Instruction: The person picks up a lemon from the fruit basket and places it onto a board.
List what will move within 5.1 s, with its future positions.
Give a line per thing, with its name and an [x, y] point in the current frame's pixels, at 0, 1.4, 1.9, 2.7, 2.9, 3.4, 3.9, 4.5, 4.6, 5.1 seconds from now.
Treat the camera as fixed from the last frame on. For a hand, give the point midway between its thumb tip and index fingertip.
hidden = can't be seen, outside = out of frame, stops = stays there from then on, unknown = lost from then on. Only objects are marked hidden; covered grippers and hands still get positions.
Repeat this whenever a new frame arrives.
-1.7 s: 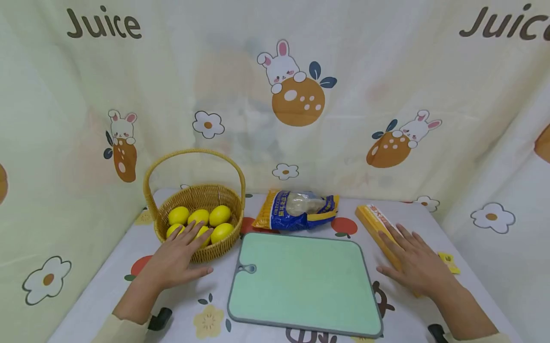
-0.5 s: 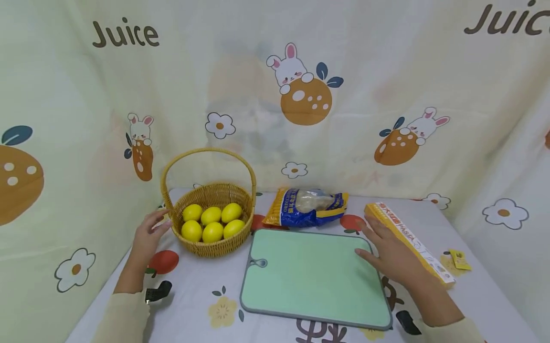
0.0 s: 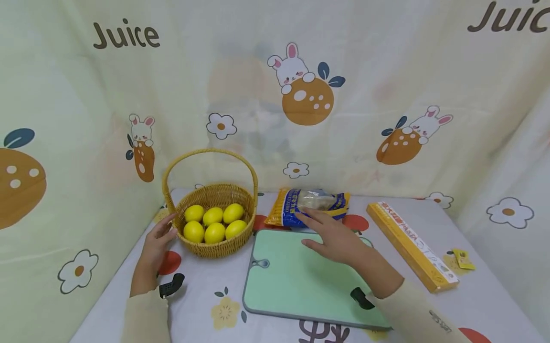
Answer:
yellow lemon: [235, 230] [231, 230] [230, 230] [228, 227] [229, 225] [238, 216] [261, 222] [269, 233] stops
right hand: [306, 227] [237, 226] [238, 228] [232, 226] [232, 223] [243, 214] [265, 220] [273, 231] [273, 231] [276, 235]

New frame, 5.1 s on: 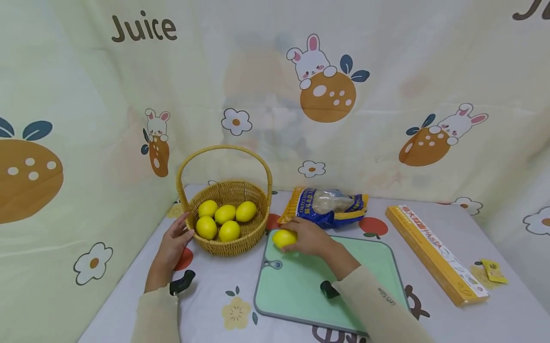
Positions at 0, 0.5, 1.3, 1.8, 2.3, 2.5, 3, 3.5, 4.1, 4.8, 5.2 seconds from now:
right hand: [289, 236] [289, 234] [285, 228] [262, 218] [245, 220] [240, 225] [238, 228] [238, 229] [238, 229] [239, 226] [245, 223]

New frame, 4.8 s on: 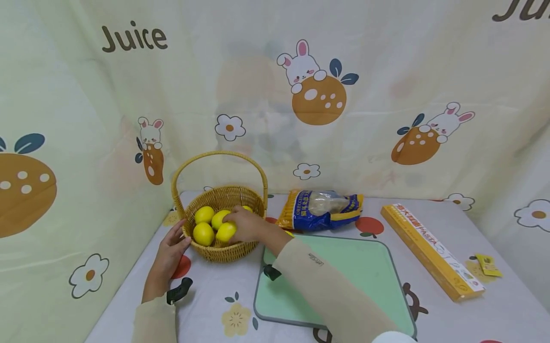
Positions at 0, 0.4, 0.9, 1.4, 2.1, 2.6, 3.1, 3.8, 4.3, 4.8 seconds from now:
yellow lemon: [226, 232] [233, 229] [240, 224] [253, 224] [273, 227] [288, 232] [301, 236] [317, 239] [320, 241] [322, 242]
right hand: [236, 231] [242, 227] [248, 223] [260, 223] [278, 227] [293, 230] [307, 233] [321, 237] [324, 238] [327, 239]

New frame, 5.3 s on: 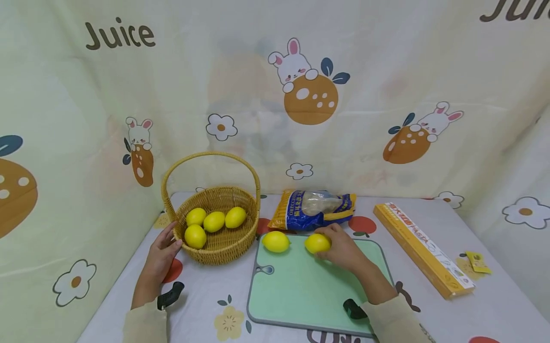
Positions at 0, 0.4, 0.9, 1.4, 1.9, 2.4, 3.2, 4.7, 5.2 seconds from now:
right hand: [322, 241] [322, 241] [322, 239] [317, 234] [294, 222] [263, 214] [222, 228] [211, 237] [214, 231]

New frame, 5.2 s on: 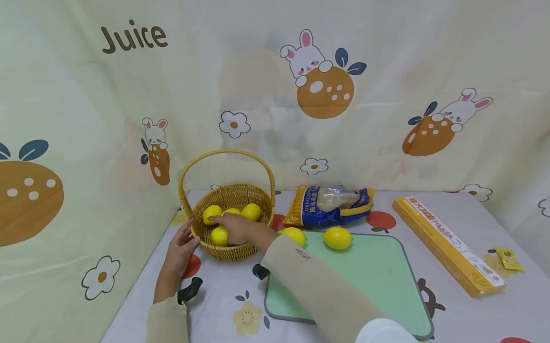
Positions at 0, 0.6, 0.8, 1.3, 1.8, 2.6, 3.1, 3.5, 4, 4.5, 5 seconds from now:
yellow lemon: [219, 236] [231, 232] [235, 229] [243, 223] [259, 225] [287, 232] [305, 234] [322, 235] [341, 238] [357, 239] [369, 243]
right hand: [229, 228] [241, 228] [246, 226] [253, 221] [267, 224] [295, 230] [311, 232] [327, 234] [346, 235] [362, 237] [372, 241]

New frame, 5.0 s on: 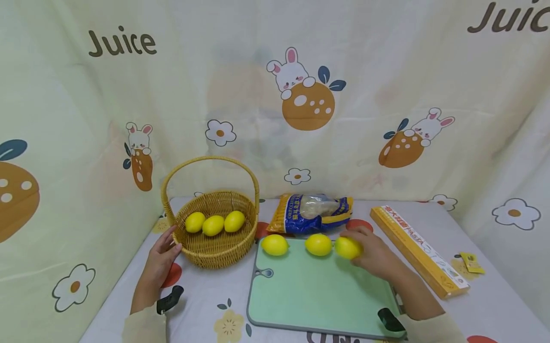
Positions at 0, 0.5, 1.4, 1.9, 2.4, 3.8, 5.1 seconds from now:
yellow lemon: [348, 248] [354, 249] [359, 252] [362, 249] [361, 249] [364, 256] [364, 256]
right hand: [351, 245] [357, 247] [363, 249] [366, 246] [364, 247] [330, 228] [253, 219]

